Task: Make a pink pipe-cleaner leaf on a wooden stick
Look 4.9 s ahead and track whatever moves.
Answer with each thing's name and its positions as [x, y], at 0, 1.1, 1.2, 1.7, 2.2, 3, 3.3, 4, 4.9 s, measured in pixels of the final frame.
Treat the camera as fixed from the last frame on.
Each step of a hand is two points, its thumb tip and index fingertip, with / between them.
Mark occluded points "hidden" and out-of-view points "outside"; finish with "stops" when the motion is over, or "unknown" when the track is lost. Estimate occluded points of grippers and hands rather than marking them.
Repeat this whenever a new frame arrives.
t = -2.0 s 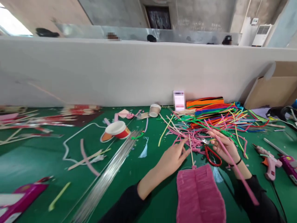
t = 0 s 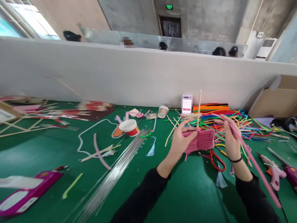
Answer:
pink pipe-cleaner leaf on wooden stick: [200, 139] [198, 137] [198, 137] [198, 137] [198, 137] [198, 138] [197, 138] [196, 169] [192, 187]
long pink pipe cleaner: [246, 149] [247, 125] [246, 127] [243, 128] [241, 128] [236, 126] [236, 126] [221, 134] [205, 152]
left hand: [199, 131]/[193, 120] [197, 127]/[194, 120] [196, 128]/[193, 120] [198, 128]/[195, 121] [198, 128]/[192, 120] [195, 126]/[192, 118] [195, 127]/[191, 119] [195, 146]/[194, 141] [187, 150]/[187, 151]
right hand: [223, 123]/[218, 117] [221, 119]/[220, 124] [216, 121]/[215, 125] [213, 123]/[212, 127] [212, 124]/[212, 125] [212, 124]/[214, 127] [212, 124]/[214, 127] [208, 141]/[209, 143] [201, 158]/[196, 155]

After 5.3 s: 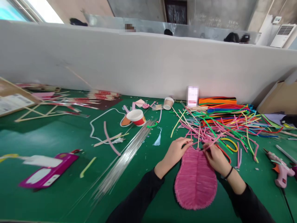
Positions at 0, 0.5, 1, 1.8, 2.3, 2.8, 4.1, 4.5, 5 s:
pink pipe-cleaner leaf on wooden stick: [196, 177] [195, 184] [194, 184] [193, 187] [194, 187] [194, 192] [204, 170] [206, 166] [200, 144]
long pink pipe cleaner: [209, 146] [202, 140] [195, 143] [198, 140] [193, 145] [196, 145] [190, 144] [195, 139] [199, 130]
left hand: [193, 143]/[194, 142] [198, 149]/[201, 146] [194, 144]/[195, 143] [189, 138]/[189, 132] [194, 148]/[197, 141] [200, 150]/[196, 131] [181, 143]/[179, 132] [185, 139]/[169, 124] [200, 138]/[197, 124]
right hand: [206, 150]/[202, 148] [205, 152]/[198, 142] [204, 154]/[195, 143] [200, 152]/[196, 149] [199, 154]/[196, 152] [201, 152]/[199, 152] [221, 143]/[219, 147] [224, 138]/[221, 140] [203, 139]/[192, 131]

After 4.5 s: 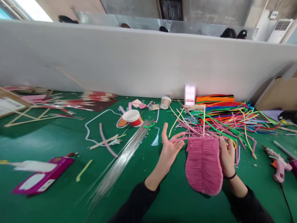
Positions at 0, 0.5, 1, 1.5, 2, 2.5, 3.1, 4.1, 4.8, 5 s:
pink pipe-cleaner leaf on wooden stick: [204, 165] [197, 144] [197, 152] [196, 160] [201, 146] [197, 153] [197, 141] [192, 150] [191, 148] [192, 147]
long pink pipe cleaner: [193, 139] [196, 129] [198, 130] [198, 136] [204, 127] [203, 131] [206, 123] [196, 134] [193, 131] [194, 132]
left hand: [182, 139]/[166, 124] [197, 137]/[194, 123] [192, 137]/[193, 131] [193, 139]/[192, 134] [195, 142]/[194, 133] [196, 143]/[196, 137] [189, 135]/[189, 128] [186, 139]/[188, 131] [173, 128]/[180, 128] [171, 128]/[179, 128]
right hand: [222, 137]/[219, 139] [200, 139]/[188, 131] [201, 129]/[199, 129] [198, 138]/[199, 138] [206, 131]/[206, 129] [204, 136]/[207, 135] [207, 127]/[207, 126] [196, 139]/[197, 138] [212, 132]/[211, 134] [214, 130]/[212, 133]

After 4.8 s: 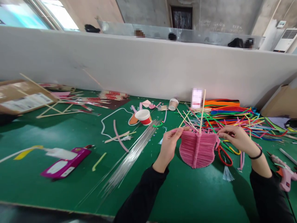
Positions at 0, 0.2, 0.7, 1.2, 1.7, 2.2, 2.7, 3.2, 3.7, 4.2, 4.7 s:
pink pipe-cleaner leaf on wooden stick: [198, 148] [198, 147] [200, 143] [200, 154] [199, 157] [199, 156] [196, 157] [197, 160] [197, 163] [197, 164] [199, 166]
long pink pipe cleaner: [200, 132] [201, 132] [202, 127] [201, 131] [202, 132] [200, 131] [197, 135] [195, 137] [195, 138] stops
left hand: [183, 128]/[188, 128] [181, 128]/[187, 128] [190, 132]/[193, 124] [199, 139]/[196, 131] [200, 141]/[198, 129] [199, 140]/[196, 127] [197, 144]/[197, 131] [197, 139]/[195, 130] [197, 138]/[196, 132] [197, 138]/[195, 132] [198, 141]/[196, 132]
right hand: [218, 134]/[217, 136] [220, 132]/[218, 135] [219, 130]/[218, 132] [206, 135]/[204, 134] [205, 135]/[204, 136] [205, 134]/[202, 133] [204, 139]/[203, 139] [203, 138]/[202, 134] [199, 140]/[199, 140] [199, 140]/[197, 140] [199, 141]/[197, 143]

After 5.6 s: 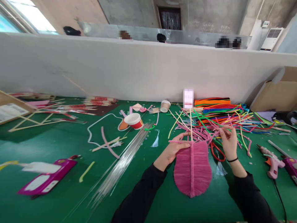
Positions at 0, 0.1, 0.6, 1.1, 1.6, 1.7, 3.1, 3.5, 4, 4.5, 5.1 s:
pink pipe-cleaner leaf on wooden stick: [193, 168] [193, 170] [194, 170] [192, 173] [193, 174] [193, 175] [192, 170] [193, 170] [193, 164] [195, 165] [193, 166]
long pink pipe cleaner: [204, 142] [204, 143] [195, 142] [195, 144] [196, 146] [196, 146] [206, 142] [205, 140] [202, 139] [204, 139] [203, 142]
left hand: [191, 145]/[190, 134] [192, 147]/[192, 135] [192, 146]/[192, 135] [195, 147]/[195, 138] [196, 148]/[196, 139] [196, 148]/[196, 139] [193, 146]/[193, 136] [194, 146]/[194, 136] [193, 142]/[191, 134] [193, 143]/[192, 136] [185, 145]/[192, 135]
right hand: [220, 130]/[222, 127] [220, 130]/[226, 126] [207, 142]/[201, 137] [201, 147]/[199, 138] [202, 145]/[199, 148] [202, 144]/[200, 148] [208, 142]/[210, 139] [203, 143]/[203, 141] [200, 143]/[199, 144] [204, 140]/[203, 137] [202, 143]/[206, 140]

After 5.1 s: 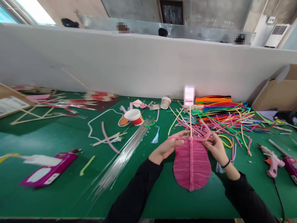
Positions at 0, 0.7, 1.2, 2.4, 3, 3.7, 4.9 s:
pink pipe-cleaner leaf on wooden stick: [192, 164] [185, 173] [188, 172] stops
long pink pipe cleaner: [203, 139] [197, 141] [198, 140] [198, 142] [197, 143] stops
left hand: [185, 142]/[192, 132] [190, 139]/[187, 132] [190, 138]/[186, 130] [192, 145]/[192, 134] stops
right hand: [202, 141]/[206, 138] [199, 142]/[200, 146] [199, 141]/[201, 142] [200, 140]/[200, 144] [200, 140]/[201, 142] [197, 141]/[197, 144] [198, 142]/[200, 146]

